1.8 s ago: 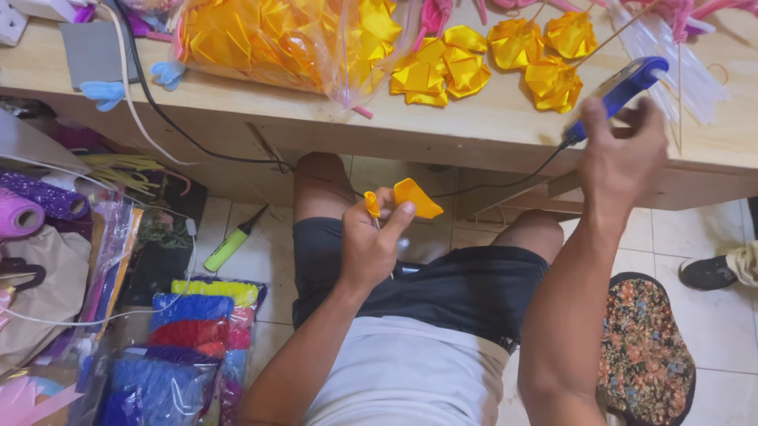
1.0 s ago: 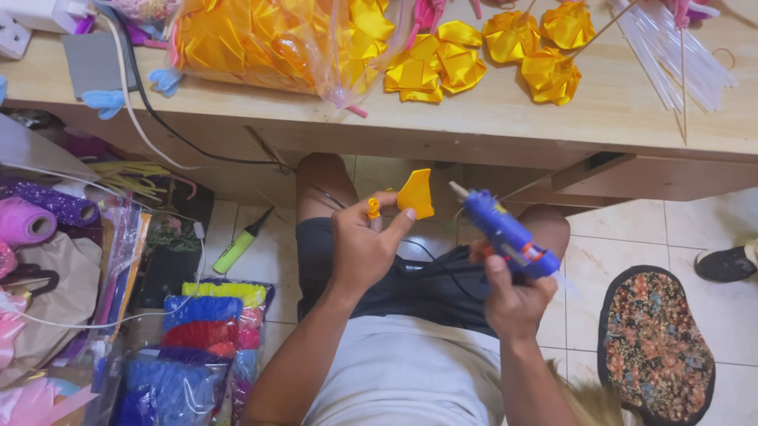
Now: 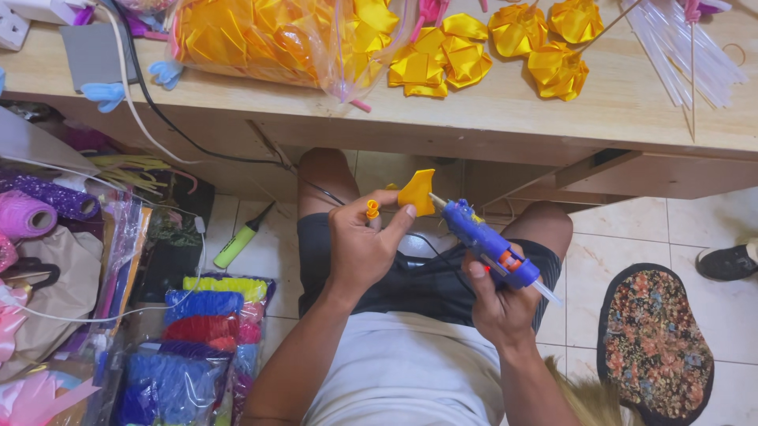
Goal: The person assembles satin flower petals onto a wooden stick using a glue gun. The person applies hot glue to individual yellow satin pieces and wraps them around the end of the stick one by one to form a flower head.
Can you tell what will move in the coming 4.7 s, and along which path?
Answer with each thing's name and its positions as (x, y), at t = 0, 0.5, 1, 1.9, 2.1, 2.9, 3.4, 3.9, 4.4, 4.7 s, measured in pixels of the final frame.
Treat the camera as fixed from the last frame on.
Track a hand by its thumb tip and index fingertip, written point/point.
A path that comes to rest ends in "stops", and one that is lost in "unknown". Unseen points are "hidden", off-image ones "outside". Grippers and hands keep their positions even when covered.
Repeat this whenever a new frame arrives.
blue hot glue gun: (488, 244) (484, 254) (636, 151) (622, 76) stops
yellow satin flower on wooden stick: (372, 211) (361, 207) (358, 219) (394, 229) (410, 239) (472, 213) (440, 222) (423, 238) stops
yellow satin petal: (417, 193) (410, 187) (417, 205) (441, 227) (444, 228) (416, 208) (412, 209) (420, 212) (430, 213) (429, 211)
left hand: (412, 208)/(410, 196) (407, 203)/(403, 193) (410, 222)/(408, 214) (426, 239)/(428, 233) (425, 237)/(429, 239) (405, 221)/(401, 200) (410, 222)/(404, 214) (412, 230)/(408, 225) (409, 243)/(413, 213) (431, 251)/(418, 214)
right hand: (475, 260)/(473, 259) (473, 272)/(471, 270) (614, 157)/(607, 170) (588, 162)/(603, 151) (410, 257)/(427, 217) (470, 233)/(469, 197) (449, 236)/(449, 233) (438, 241)/(437, 244) stops

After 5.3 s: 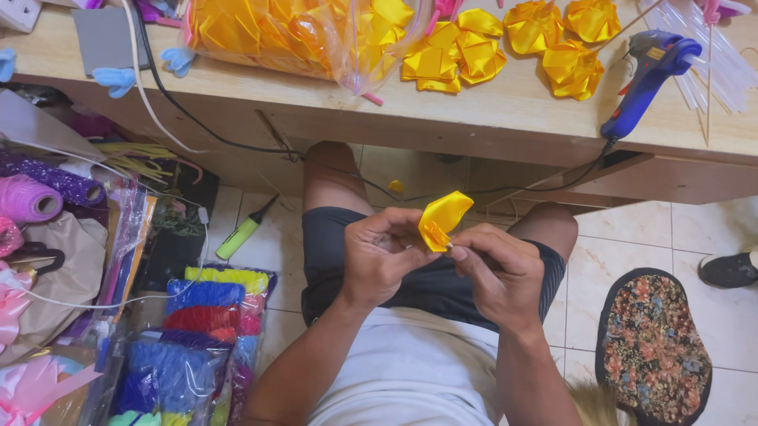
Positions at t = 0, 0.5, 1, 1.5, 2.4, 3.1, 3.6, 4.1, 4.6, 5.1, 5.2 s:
yellow satin flower on wooden stick: (435, 237) (436, 233) (436, 234) (427, 225) (431, 221) (435, 233) (442, 261) (444, 277) (459, 277) (452, 270) (453, 274)
yellow satin petal: (447, 214) (456, 222) (459, 234) (452, 227) (448, 212) (447, 226) (453, 261) hidden hidden hidden hidden
left hand: (439, 253)/(431, 220) (441, 250)/(432, 219) (444, 251)/(434, 220) (437, 239)/(424, 214) (443, 240)/(433, 209) (441, 250)/(440, 213) (453, 282)/(456, 257) (466, 299)/(456, 272) (463, 306)/(469, 274) (466, 294)/(458, 271) (465, 292)/(452, 271)
right hand: (453, 244)/(449, 245) (454, 244)/(444, 245) (456, 246)/(446, 242) (457, 244)/(455, 218) (444, 242)/(445, 237) (455, 249)/(448, 249) (459, 266)/(448, 267) (461, 275)/(458, 291) (463, 285)/(459, 295) (454, 282)/(448, 277) (452, 279)/(442, 274)

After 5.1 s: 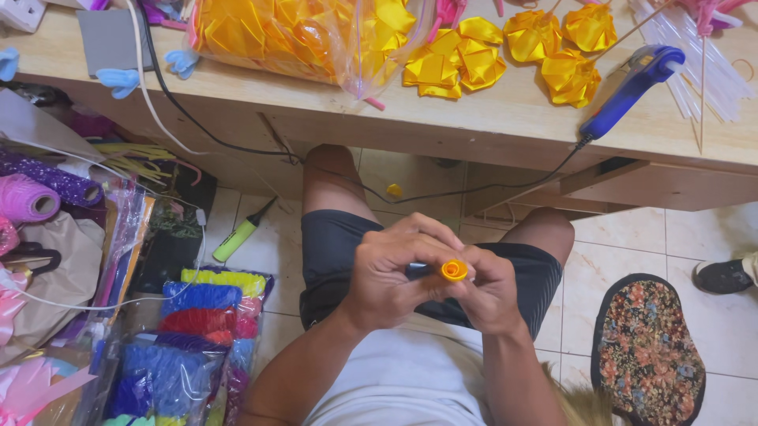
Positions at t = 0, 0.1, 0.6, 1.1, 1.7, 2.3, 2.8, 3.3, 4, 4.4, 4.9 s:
blue hot glue gun: (636, 85) (636, 85) (636, 85) (636, 85) (636, 85) (636, 85) (641, 82) (570, 225) (501, 241) (494, 248) (506, 235)
yellow satin flower on wooden stick: (454, 271) (455, 275) (455, 270) (392, 228) (415, 238) (401, 189) (383, 199) (373, 205) (382, 216) (371, 212) (353, 208)
yellow satin petal: hidden hidden hidden hidden (479, 42) (443, 198) (425, 201) (429, 196) (430, 201) (422, 195) (421, 200)
left hand: (469, 294)/(461, 272) (468, 293)/(455, 272) (455, 284)/(458, 266) (397, 246)/(396, 248) (415, 243)/(419, 232) (442, 201)/(440, 201) (417, 204)/(420, 192) (424, 204)/(416, 200) (422, 212)/(416, 205) (418, 206)/(411, 199) (415, 204)/(407, 202)
right hand: (455, 284)/(449, 279) (454, 281)/(443, 275) (444, 283)/(440, 287) (458, 157)/(454, 149) (478, 46)/(487, 60) (459, 220)/(454, 218) (593, 80)/(615, 86) (541, 234)/(534, 230) (478, 243)/(487, 252) (474, 249)/(481, 261) (482, 242)/(495, 258)

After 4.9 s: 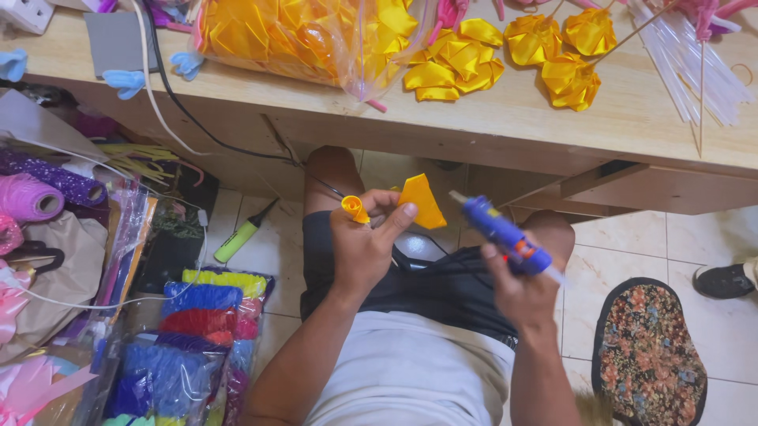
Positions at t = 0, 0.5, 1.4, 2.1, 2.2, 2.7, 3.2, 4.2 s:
blue hot glue gun: (506, 237) (670, 90) (653, 88) stops
yellow satin flower on wooden stick: (354, 209) (375, 214) (420, 232) (572, 197) (503, 206) (462, 222) (437, 230) (441, 234)
yellow satin petal: (422, 202) (434, 217) (454, 245) (424, 220) (426, 220) (431, 226) (434, 237) (449, 231)
left hand: (416, 205)/(408, 204) (428, 222)/(423, 216) (442, 252)/(438, 247) (417, 217)/(419, 212) (416, 216)/(416, 205) (429, 223)/(420, 222) (430, 233)/(423, 230) (445, 252)/(432, 227)
right hand: (482, 244)/(495, 261) (642, 108)/(654, 91) (433, 261)/(433, 211) (573, 210)/(575, 198) (511, 222)/(506, 203) (468, 235)/(469, 227) (448, 239)/(448, 238) (453, 242)/(454, 240)

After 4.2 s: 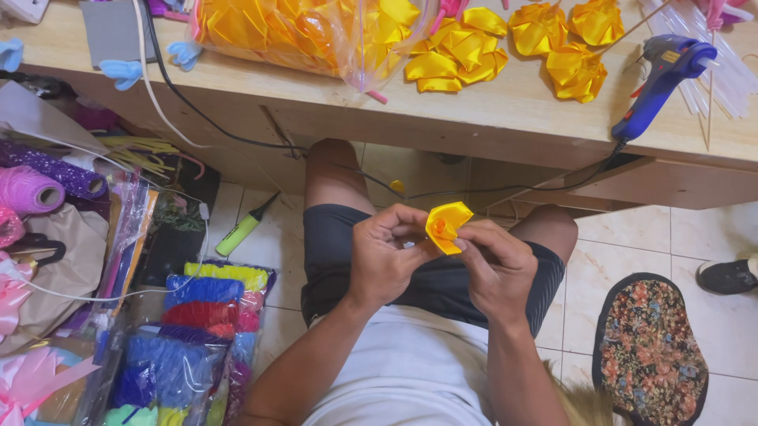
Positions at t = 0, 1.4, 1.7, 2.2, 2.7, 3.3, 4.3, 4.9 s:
yellow satin flower on wooden stick: (442, 227) (435, 237) (438, 234) (456, 235) (463, 246) (458, 277) (453, 260) (407, 219)
yellow satin petal: (450, 225) (453, 233) (453, 239) (462, 238) hidden hidden hidden hidden
left hand: (445, 246)/(433, 220) (448, 255)/(410, 254) (439, 257)/(400, 241) (458, 256)/(418, 239) (462, 262)/(435, 266) (457, 279)/(432, 271) (445, 279)/(448, 253) (404, 236)/(404, 216)
right hand: (454, 236)/(455, 234) (466, 247)/(466, 235) (482, 248)/(468, 230) (475, 248)/(473, 225) (478, 255)/(480, 230) (442, 274)/(442, 262) (433, 273)/(435, 263) (434, 66)/(448, 57)

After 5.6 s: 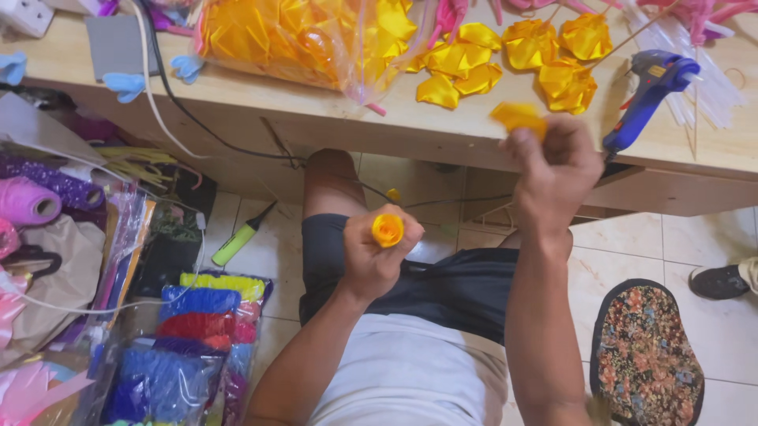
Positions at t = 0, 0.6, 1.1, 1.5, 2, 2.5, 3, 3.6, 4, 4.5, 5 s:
blue hot glue gun: (651, 92) (651, 92) (674, 94) (558, 229) (509, 238) (498, 247) (484, 263) (627, 190) (674, 92) (650, 101) (638, 108)
yellow satin flower on wooden stick: (387, 230) (377, 225) (368, 219) (360, 214) (357, 217) (355, 215) (348, 214) (347, 225) (375, 238) (377, 237) (393, 245)
yellow satin petal: (520, 120) (426, 221) (424, 203) (418, 211) (420, 211) (419, 207) (413, 203) (416, 215) (440, 236) (443, 235) (448, 253)
left hand: (419, 226)/(413, 242) (414, 227)/(413, 221) (417, 216)/(414, 214) (413, 216)/(404, 208) (414, 217)/(404, 210) (411, 213)/(402, 207) (407, 210)/(397, 203) (406, 221)/(400, 214) (428, 238)/(423, 236) (430, 238)/(426, 235) (438, 255)/(432, 252)
right hand: (518, 125)/(540, 129) (685, 112)/(722, 122) (639, 128)/(648, 128) (529, 244)/(528, 236) (485, 246)/(483, 260) (478, 257)/(483, 272) (459, 269)/(467, 279) (601, 194)/(605, 205) (643, 96)/(652, 90) (593, 129)/(658, 111) (547, 174)/(581, 151)

